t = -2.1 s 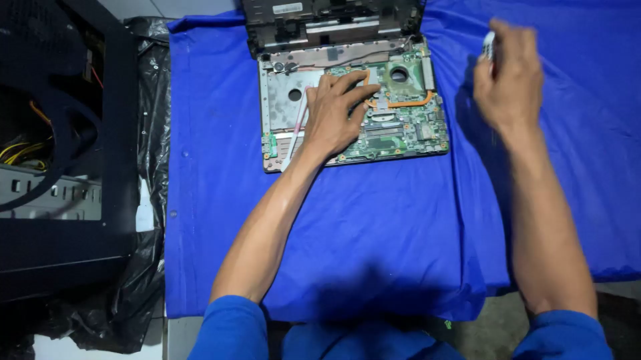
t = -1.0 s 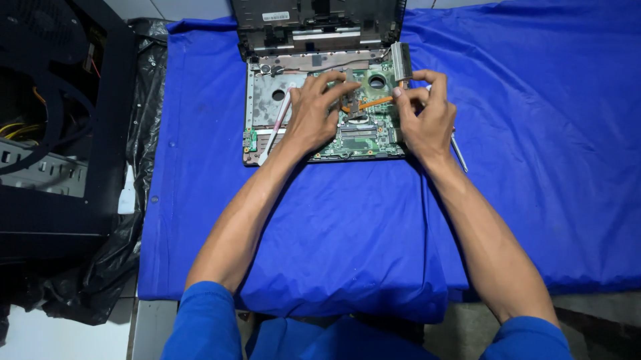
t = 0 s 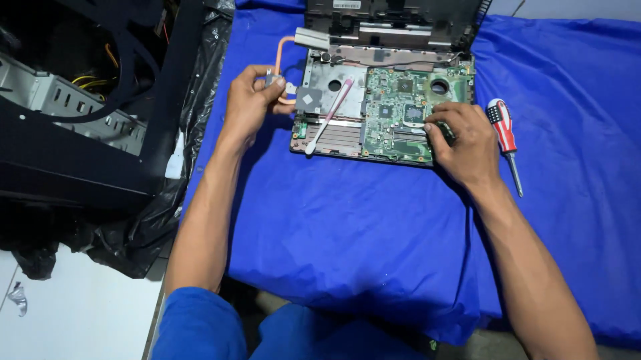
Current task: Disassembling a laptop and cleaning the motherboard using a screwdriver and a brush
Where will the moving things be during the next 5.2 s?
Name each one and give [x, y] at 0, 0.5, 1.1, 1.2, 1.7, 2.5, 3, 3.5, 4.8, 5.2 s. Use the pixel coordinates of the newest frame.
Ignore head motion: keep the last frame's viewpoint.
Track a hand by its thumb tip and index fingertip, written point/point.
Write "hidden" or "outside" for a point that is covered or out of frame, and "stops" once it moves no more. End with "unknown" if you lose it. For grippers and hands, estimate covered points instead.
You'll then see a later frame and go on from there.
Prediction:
heatsink with copper heat pipe: [279, 62] [294, 85] [284, 78] stops
pink and white toothbrush: [330, 116] [330, 116] [339, 111] [342, 98] [390, 143] [428, 128] [413, 125] [377, 135] [397, 105] [407, 103]
left hand: [283, 81]/[279, 74] [295, 103]/[287, 87] [340, 112]/[325, 109] [343, 92]/[334, 98] [394, 130]/[396, 127] [356, 135]/[360, 117] [356, 137]/[358, 112] [356, 137]/[360, 102] stops
right hand: [428, 123]/[430, 120] [425, 121]/[424, 117] [429, 121]/[426, 116] [428, 120]/[430, 108] [412, 120]/[407, 110] [435, 121]/[440, 120] [419, 119]/[425, 118] [374, 156]/[374, 128] [388, 121]/[392, 101] [399, 110]/[400, 95]

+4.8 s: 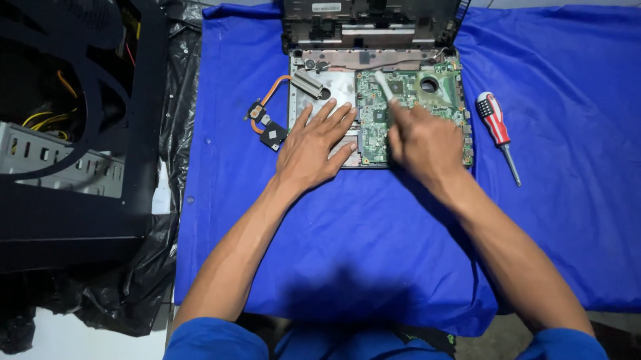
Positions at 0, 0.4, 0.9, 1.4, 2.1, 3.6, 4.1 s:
pink and white toothbrush: [398, 111] [407, 107] [445, 81] [432, 95] [440, 121] [419, 142] [420, 142]
right hand: [391, 129]/[392, 107] [401, 116]/[399, 100] [465, 94]/[450, 77] [445, 103]/[429, 98] [447, 103]/[463, 115] [429, 117]/[428, 109] [431, 114]/[430, 104]

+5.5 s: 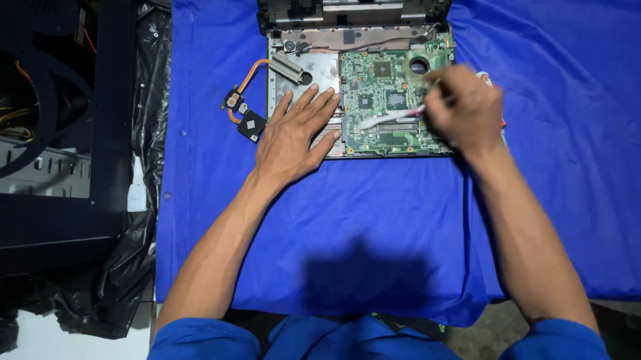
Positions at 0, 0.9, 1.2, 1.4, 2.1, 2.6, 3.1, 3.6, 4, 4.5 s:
pink and white toothbrush: [411, 113] [418, 88] [400, 111] [397, 111] [406, 125] [407, 115] [419, 101] [422, 98] [440, 106] [443, 102]
right hand: [439, 86]/[428, 80] [422, 79]/[432, 72] [405, 105]/[417, 106] [404, 106]/[420, 107] [413, 100]/[433, 112] [426, 87]/[442, 100] [435, 74]/[448, 84] [432, 81]/[444, 90] [458, 84]/[463, 91] [459, 82]/[468, 87]

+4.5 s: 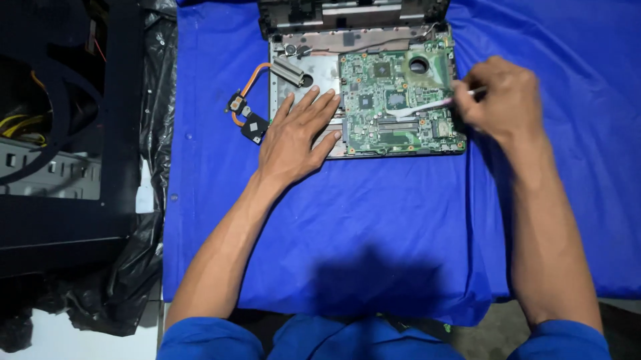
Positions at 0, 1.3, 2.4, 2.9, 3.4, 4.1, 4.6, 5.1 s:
pink and white toothbrush: [445, 102] [426, 92] [329, 107] [324, 72] [343, 65] [347, 66] [387, 69] [410, 77]
left hand: [339, 133]/[340, 97] [340, 133]/[341, 96] [321, 116]/[325, 107] [321, 71]/[313, 68] [345, 62]/[334, 67] [347, 62]/[337, 70] [374, 88]/[388, 80] [351, 109]/[347, 77]
right hand: [459, 81]/[469, 87] [423, 90]/[453, 87] [400, 112]/[405, 97] [405, 112]/[410, 91] [405, 112]/[411, 91] [406, 111]/[412, 92] [390, 121]/[394, 101] [427, 91]/[425, 73]

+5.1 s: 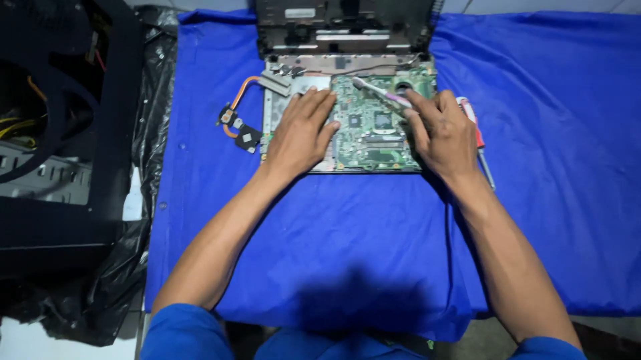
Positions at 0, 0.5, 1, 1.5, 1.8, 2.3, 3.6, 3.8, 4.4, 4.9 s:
pink and white toothbrush: [394, 98] [383, 93] [403, 96] [389, 96] [357, 116] [385, 104] [448, 118] [445, 120] [461, 120] [449, 126]
right hand: [409, 111]/[407, 95] [408, 112]/[391, 98] [433, 107]/[418, 90] [423, 115]/[397, 95] [366, 143]/[354, 127] [394, 124]/[388, 100] [471, 100]/[474, 107] [463, 98]/[472, 110] [482, 96]/[486, 105] [470, 99]/[477, 106]

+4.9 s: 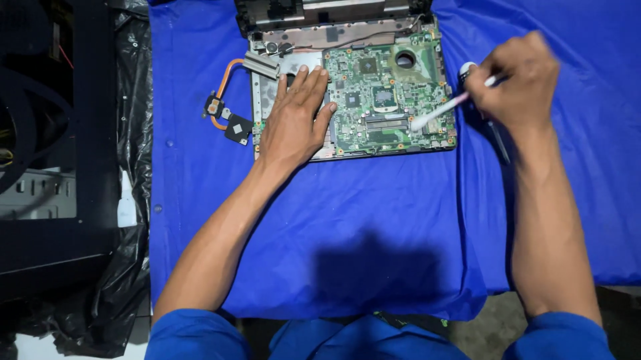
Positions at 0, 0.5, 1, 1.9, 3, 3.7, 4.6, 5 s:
pink and white toothbrush: [460, 99] [468, 100] [481, 99] [487, 83] [479, 62] [473, 40] [494, 74] [474, 90]
right hand: [483, 66]/[492, 75] [488, 69]/[497, 78] [482, 65]/[498, 72] [510, 51]/[522, 67] [477, 39]/[508, 57] [486, 53]/[480, 32] [517, 57]/[527, 66] [484, 64]/[490, 74]

